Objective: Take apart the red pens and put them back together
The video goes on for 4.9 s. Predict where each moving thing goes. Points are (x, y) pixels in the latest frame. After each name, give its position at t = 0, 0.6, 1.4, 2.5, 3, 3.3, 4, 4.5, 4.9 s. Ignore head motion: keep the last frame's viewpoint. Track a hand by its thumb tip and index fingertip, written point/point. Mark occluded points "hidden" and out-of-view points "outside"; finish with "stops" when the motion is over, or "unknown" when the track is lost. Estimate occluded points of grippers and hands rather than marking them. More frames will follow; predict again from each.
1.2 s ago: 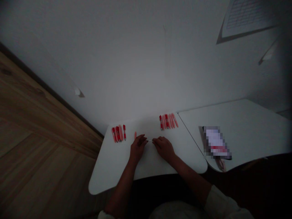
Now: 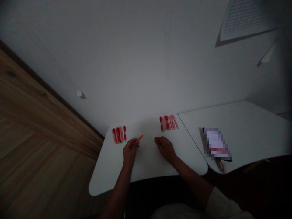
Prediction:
pink-red click pen: (154, 140) (153, 142) (152, 144) stops
pink pen barrel section: (140, 139) (141, 141) (146, 144) stops
left hand: (138, 142)/(137, 140) (137, 142)/(137, 139) (142, 144)/(142, 142) (144, 145)/(145, 144) (146, 147)/(145, 145) (144, 143)/(144, 146) (144, 144)/(144, 146) (144, 144)/(144, 142) (144, 145)/(144, 143)
right hand: (156, 141)/(154, 139) (155, 143)/(153, 142) (154, 145)/(152, 143) stops

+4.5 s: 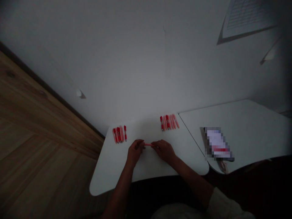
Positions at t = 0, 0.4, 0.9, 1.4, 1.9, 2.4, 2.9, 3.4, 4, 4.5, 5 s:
pink-red click pen: (151, 145) (151, 145) (151, 145) (151, 145) (151, 146) (151, 146) (151, 145) (151, 145) (151, 145) (154, 141) (157, 140)
pink pen barrel section: (147, 145) (147, 145) (147, 144) (147, 145) (148, 146) (148, 145) (148, 145) (147, 145) (148, 145) (152, 137) (160, 134)
left hand: (144, 144)/(144, 142) (145, 145)/(145, 143) (145, 145)/(145, 143) (145, 145)/(146, 145) (145, 145)/(146, 146) (145, 145)/(145, 147) (145, 145)/(145, 147) (145, 146)/(146, 143) (146, 145)/(146, 146) (144, 144)/(145, 141) (152, 151)/(153, 148)
right hand: (153, 146)/(151, 145) (153, 147)/(151, 145) (153, 146)/(151, 144) (152, 147)/(151, 145) (152, 147)/(152, 145) (153, 147)/(152, 146) (152, 147)/(152, 146) (152, 147)/(152, 145) (152, 148)/(151, 146) (156, 143)/(153, 143) (156, 140)/(157, 140)

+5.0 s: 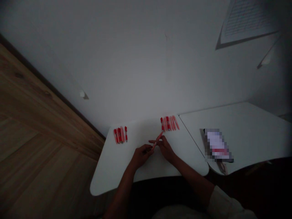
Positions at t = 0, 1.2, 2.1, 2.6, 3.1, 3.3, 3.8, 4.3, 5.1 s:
pink-red click pen: (157, 141) (146, 138) (145, 141) (145, 142) (145, 143) (145, 143) (145, 143) (150, 137) (159, 127)
pink pen barrel section: (161, 134) (149, 143) (149, 148) (149, 149) (149, 150) (149, 150) (149, 149) (152, 142) (159, 132)
left hand: (153, 152)/(153, 149) (139, 128)/(143, 132) (141, 131)/(143, 136) (142, 132)/(143, 138) (141, 132)/(143, 138) (141, 132)/(143, 138) (142, 132)/(143, 138) (148, 131)/(152, 129) (160, 127)/(159, 125)
right hand: (157, 140)/(158, 141) (153, 146)/(151, 145) (157, 142)/(150, 148) (156, 142)/(150, 149) (156, 143)/(150, 149) (155, 143)/(150, 149) (155, 144)/(150, 150) (153, 145)/(154, 144) (161, 137)/(158, 133)

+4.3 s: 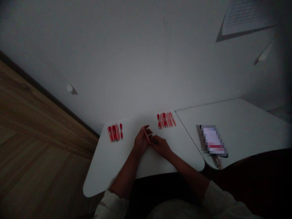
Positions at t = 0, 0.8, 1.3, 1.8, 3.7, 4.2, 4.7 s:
pink-red click pen: (146, 135) (155, 124) (157, 122) stops
pink pen barrel section: (148, 140) (155, 129) hidden hidden hidden hidden hidden
left hand: (144, 129)/(148, 127) (156, 124)/(155, 122) (158, 122)/(157, 122) unknown
right hand: (149, 143)/(150, 142) (157, 134)/(154, 130) (160, 132)/(157, 127) (161, 132)/(158, 127) (158, 135)/(156, 137) stops

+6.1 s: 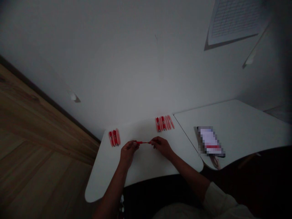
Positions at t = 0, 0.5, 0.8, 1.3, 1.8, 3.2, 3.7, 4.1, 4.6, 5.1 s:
dark red click pen: (144, 142) (145, 143) (146, 142) (146, 143) (147, 142) (150, 144) stops
left hand: (136, 144)/(136, 142) (138, 141)/(139, 138) (139, 140)/(140, 137) (140, 141)/(141, 139) (141, 141)/(142, 139) (146, 143)/(147, 145) (148, 146)/(148, 143) (147, 146)/(148, 144) (148, 146)/(149, 147) (148, 145)/(149, 148)
right hand: (152, 143)/(151, 142) (150, 144)/(148, 144) (151, 144)/(147, 144) (150, 145)/(147, 147) (151, 144)/(150, 145) (153, 146)/(152, 143) stops

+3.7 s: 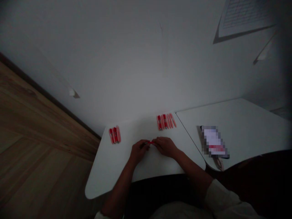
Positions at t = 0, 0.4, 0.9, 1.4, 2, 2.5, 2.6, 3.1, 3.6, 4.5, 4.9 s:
left hand: (149, 145)/(149, 142) (148, 144)/(149, 142) (149, 145)/(150, 146) (148, 144)/(150, 147) (150, 144)/(148, 141) (147, 142)/(148, 143) (147, 142)/(148, 143) (147, 142)/(147, 143) (147, 144)/(147, 140) (145, 140)/(145, 140) (143, 139)/(144, 139)

